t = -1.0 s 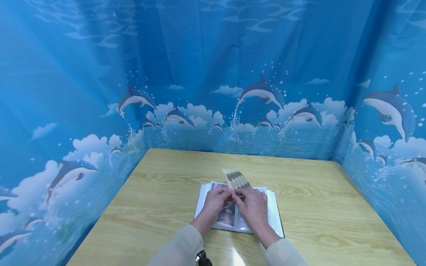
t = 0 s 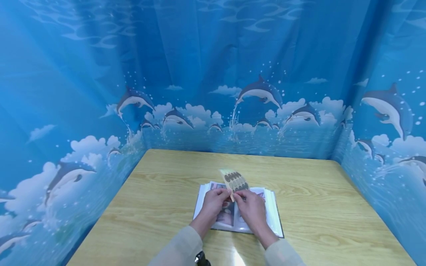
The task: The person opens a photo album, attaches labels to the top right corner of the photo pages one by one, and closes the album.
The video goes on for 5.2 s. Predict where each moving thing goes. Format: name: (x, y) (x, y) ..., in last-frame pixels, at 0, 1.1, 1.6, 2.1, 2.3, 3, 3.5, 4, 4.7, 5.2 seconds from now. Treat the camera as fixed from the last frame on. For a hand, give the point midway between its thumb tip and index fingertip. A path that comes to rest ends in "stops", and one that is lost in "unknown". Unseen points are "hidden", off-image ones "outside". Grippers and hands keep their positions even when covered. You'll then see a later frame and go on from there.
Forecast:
sheet of round stickers: (234, 181) (235, 183) (232, 184) (226, 185) (221, 185) (198, 183) (185, 183) (183, 186) stops
round sticker label: hidden hidden hidden (227, 189) (223, 188) (202, 187) (188, 187) (185, 192) stops
left hand: (231, 192) (227, 190) (224, 190) (216, 187) (211, 185) (190, 185) (178, 189) (170, 194) (192, 187) (210, 191)

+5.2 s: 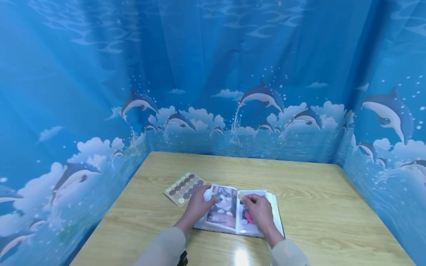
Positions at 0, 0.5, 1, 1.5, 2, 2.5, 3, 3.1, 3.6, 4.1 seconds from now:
round sticker label: (241, 197) (242, 193) (242, 189) (239, 187) (237, 188) (234, 189) hidden hidden hidden hidden
left hand: (213, 193) (226, 204) (225, 209) stops
right hand: (243, 199) (244, 195) (244, 190) (240, 189) (238, 190) (235, 190) (232, 193) (232, 193) (230, 195) (228, 198)

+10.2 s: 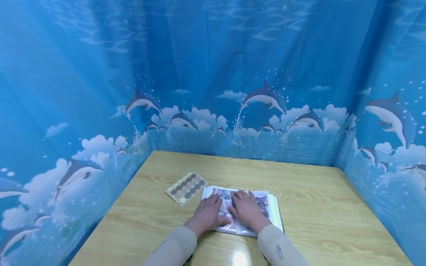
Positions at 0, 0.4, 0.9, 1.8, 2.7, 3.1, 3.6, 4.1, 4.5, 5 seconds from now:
left hand: (226, 210) (226, 208) (226, 208) (213, 202) (190, 188) (184, 185) (180, 186) (182, 189) stops
right hand: (229, 201) (233, 201) (244, 207) (244, 210) stops

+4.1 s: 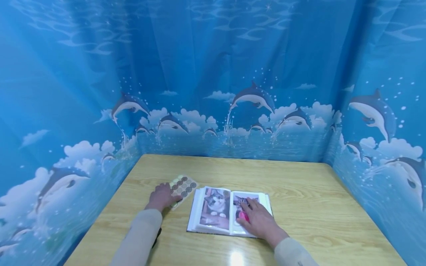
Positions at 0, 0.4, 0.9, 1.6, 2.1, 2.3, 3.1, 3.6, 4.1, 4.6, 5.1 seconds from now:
sheet of round stickers: (181, 188) (180, 187) (180, 188) (181, 184) (192, 179) (197, 178) (222, 184) (229, 187) (233, 184) (238, 180) (239, 180)
round sticker label: hidden hidden hidden hidden hidden hidden (222, 190) (228, 193) (224, 190) (229, 185) (231, 185)
left hand: (173, 192) (173, 192) (173, 195) (173, 190) (184, 185) (189, 184) (213, 189) (220, 192) (218, 185) (218, 186) (221, 185)

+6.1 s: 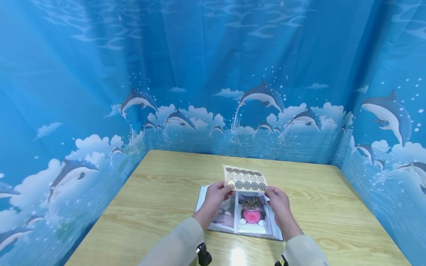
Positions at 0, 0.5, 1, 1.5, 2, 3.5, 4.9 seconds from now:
sheet of round stickers: (245, 180) (243, 183) (239, 183) stops
round sticker label: (239, 185) (239, 185) (240, 188) (240, 188) hidden hidden (243, 194)
right hand: (266, 188) (266, 186) (245, 188) (241, 190) (239, 191) (238, 192) (242, 194)

